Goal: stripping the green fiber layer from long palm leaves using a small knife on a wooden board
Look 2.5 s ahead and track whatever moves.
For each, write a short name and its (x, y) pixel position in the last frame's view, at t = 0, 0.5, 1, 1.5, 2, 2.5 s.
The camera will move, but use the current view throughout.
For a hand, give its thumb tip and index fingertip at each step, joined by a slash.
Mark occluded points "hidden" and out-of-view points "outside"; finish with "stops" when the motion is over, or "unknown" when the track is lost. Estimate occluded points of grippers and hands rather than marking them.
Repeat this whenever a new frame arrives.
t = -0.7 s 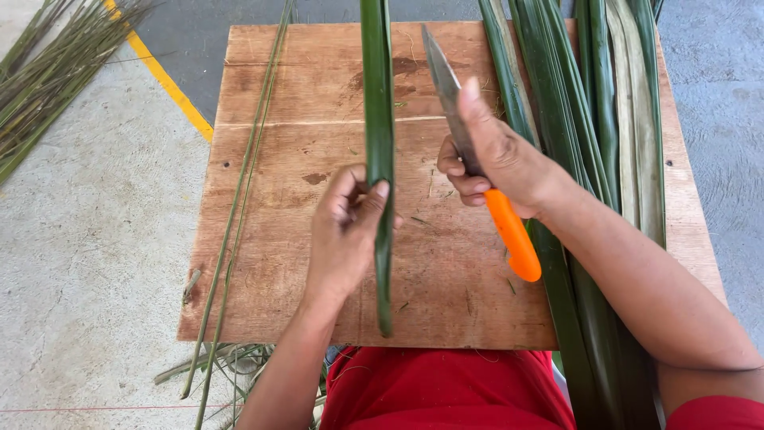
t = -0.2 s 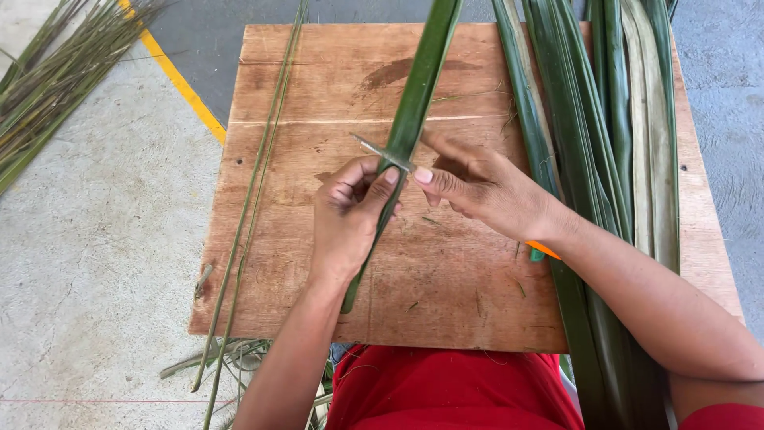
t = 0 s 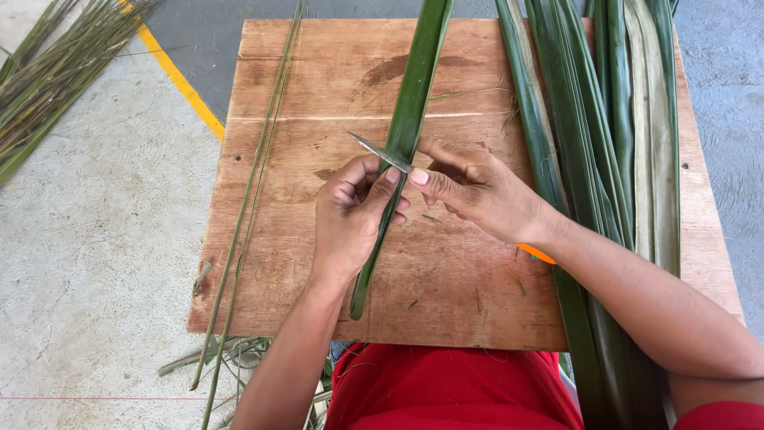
long green palm leaf: (402, 137) (398, 144) (406, 147) (404, 145) (416, 155) (388, 199)
small knife with orange handle: (442, 188) (435, 187) (445, 184) (448, 173) (478, 141) (495, 106)
left hand: (396, 171)/(403, 170) (381, 182)/(391, 182) (392, 186)/(402, 190) (390, 183)/(408, 182) (400, 203)/(406, 178) (361, 264)/(368, 232)
right hand: (414, 176)/(401, 139) (409, 197)/(399, 150) (407, 196)/(411, 146) (415, 189)/(436, 106) (431, 161)/(423, 87) (455, 122)/(460, 44)

